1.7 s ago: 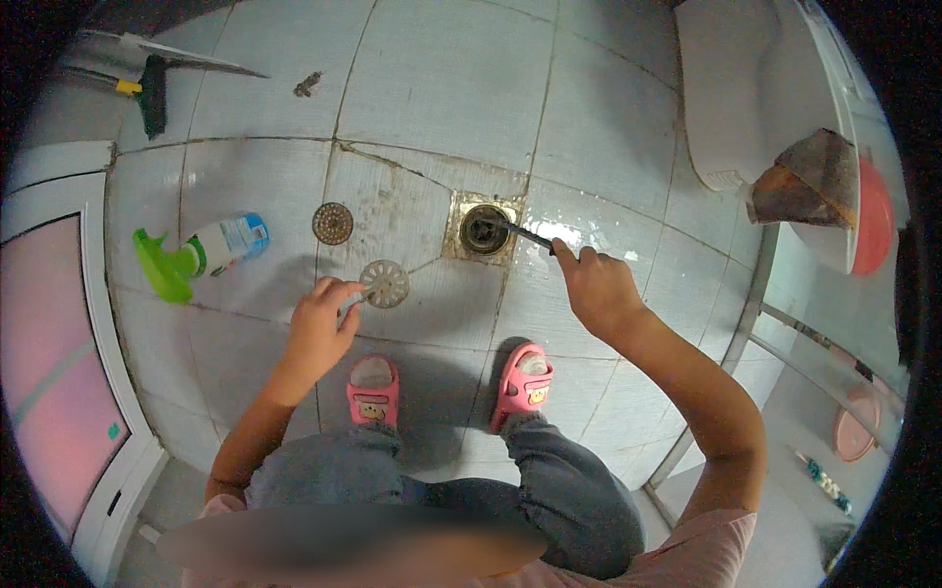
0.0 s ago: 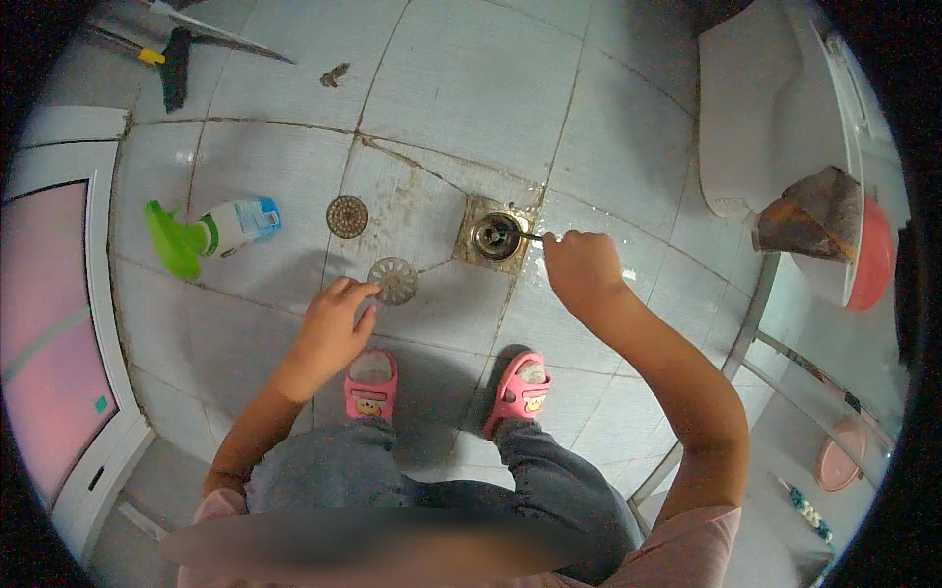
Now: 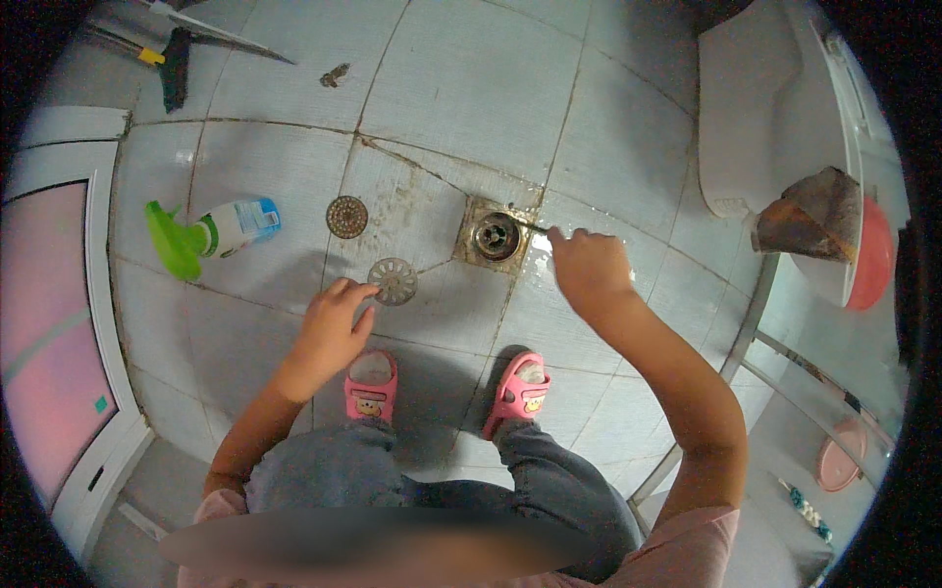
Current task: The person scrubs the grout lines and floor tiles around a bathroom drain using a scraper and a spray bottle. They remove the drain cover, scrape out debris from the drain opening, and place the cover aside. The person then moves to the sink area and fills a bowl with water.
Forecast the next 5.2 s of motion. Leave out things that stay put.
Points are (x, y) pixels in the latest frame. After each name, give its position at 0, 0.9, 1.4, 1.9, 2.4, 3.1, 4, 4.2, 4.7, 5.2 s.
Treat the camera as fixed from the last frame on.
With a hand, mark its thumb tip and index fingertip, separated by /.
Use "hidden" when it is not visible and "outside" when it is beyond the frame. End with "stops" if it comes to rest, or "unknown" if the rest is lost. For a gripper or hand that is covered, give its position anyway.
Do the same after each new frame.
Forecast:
black narrow scrubbing brush: (533, 226) (520, 270) (510, 269) (512, 258) (504, 271) (479, 220) (460, 218) (473, 231) (465, 236) (491, 245)
dark round perforated drain strainer: (346, 216) (346, 216) (346, 216) (346, 216) (346, 216) (346, 216) (354, 204) (340, 170) (371, 158) (465, 111)
left hand: (370, 311)/(374, 292) (364, 312)/(368, 291) (346, 324)/(348, 306) (339, 331)/(340, 312) (342, 334)/(341, 313) (340, 254)/(324, 228) (363, 224)/(343, 191) (355, 188)/(329, 158) (380, 179)/(358, 146) (457, 125)/(446, 91)
right hand: (571, 258)/(562, 241) (563, 316)/(548, 283) (545, 297)/(543, 290) (548, 284)/(545, 278) (533, 311)/(527, 279) (507, 266)/(510, 259) (493, 253)/(501, 248) (491, 268)/(497, 264) (501, 278)/(504, 266) (519, 284)/(521, 269)

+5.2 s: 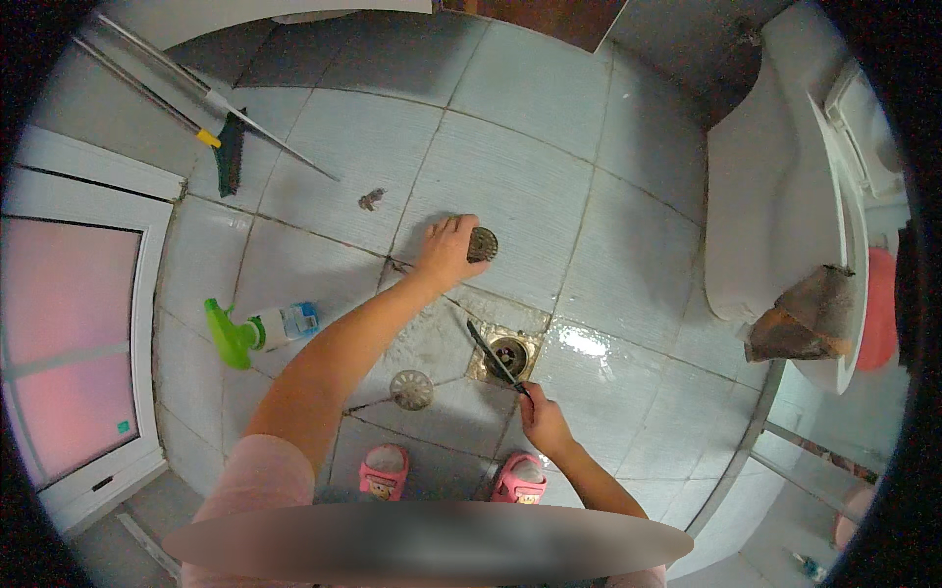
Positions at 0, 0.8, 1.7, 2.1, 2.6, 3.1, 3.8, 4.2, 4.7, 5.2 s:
black narrow scrubbing brush: (500, 363) (480, 371) (488, 375) (499, 372) (508, 347) (525, 318) (546, 337) (573, 332) (459, 303) (429, 286)
silver round slotted drain cover: (411, 390) (411, 390) (417, 390) (397, 369) (434, 248) stops
small clump of gray debris: (371, 198) (439, 203) stops
spray bottle with green trigger: (265, 329) (265, 329) (265, 329) (265, 329) (265, 329) (265, 329) (263, 327) (239, 344) (238, 391) (179, 414)
left hand: (476, 254)/(468, 222) (433, 224)/(435, 208) (412, 403)/(410, 368) (405, 372)/(403, 367) (418, 240)/(413, 233) (378, 367)/(380, 349) (296, 333)/(257, 301) (281, 315)/(259, 302) (279, 369)/(260, 354) (253, 379)/(212, 347)
right hand: (522, 399)/(525, 385) (516, 412)/(516, 389) (518, 410)/(520, 392) (528, 409)/(529, 390) (535, 392)/(537, 371) (545, 371)/(549, 338) (565, 374)/(566, 356) (592, 370)/(590, 355) (500, 346)/(491, 321) (468, 318)/(456, 296)

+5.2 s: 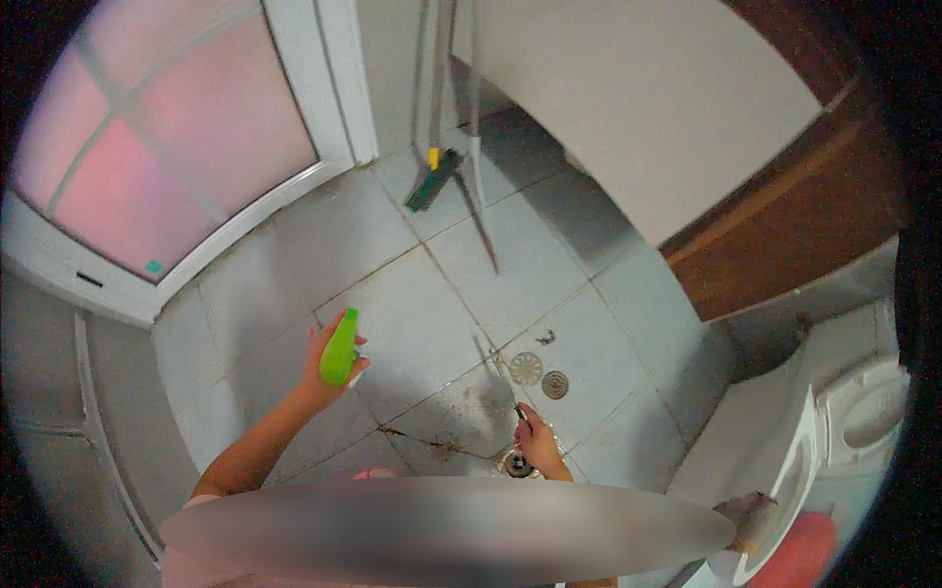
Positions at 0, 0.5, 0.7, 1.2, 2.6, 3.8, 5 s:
black narrow scrubbing brush: (508, 388) (591, 504) (636, 571) (711, 554) (779, 283) (789, 524) hidden
left hand: (364, 363)/(349, 316) (529, 247)/outside unknown
right hand: (521, 423)/(519, 405) (599, 546)/(596, 527) outside outside/(702, 577) (824, 343)/(790, 340) unknown

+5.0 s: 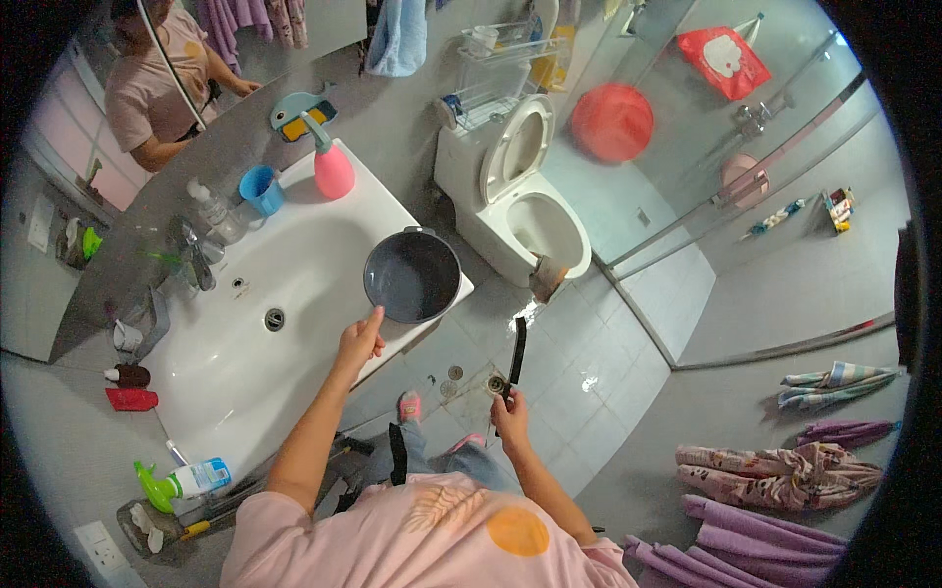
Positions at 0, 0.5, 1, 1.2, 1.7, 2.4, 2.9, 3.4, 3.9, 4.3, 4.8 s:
black narrow scrubbing brush: (517, 363) (494, 313) (468, 338) (498, 348) (578, 364) (290, 278) (285, 276) (282, 280) (265, 276) (269, 280) (277, 276)
dark gray bowl: (412, 276) (395, 310) (385, 335) (441, 344) (515, 353) (248, 313) (247, 307) (257, 304) (238, 299) stops
left hand: (379, 311)/(378, 336) (368, 341)/(370, 345) (356, 366)/(359, 372) (401, 372)/(403, 373) (443, 365)/(443, 373) (160, 265)/(178, 272) (232, 308)/(233, 314) (248, 287)/(248, 289) (233, 296)/(234, 298) (227, 295)/(224, 298) (171, 295)/(178, 297)
right hand: (497, 395)/(498, 393) (454, 337)/(455, 341) (435, 371)/(443, 343) (469, 385)/(488, 349) (522, 392)/(552, 366) (272, 329)/(288, 302) (269, 325)/(283, 303) (265, 326)/(289, 297) (249, 324)/(273, 295) (251, 327)/(274, 299) (257, 322)/(275, 296)

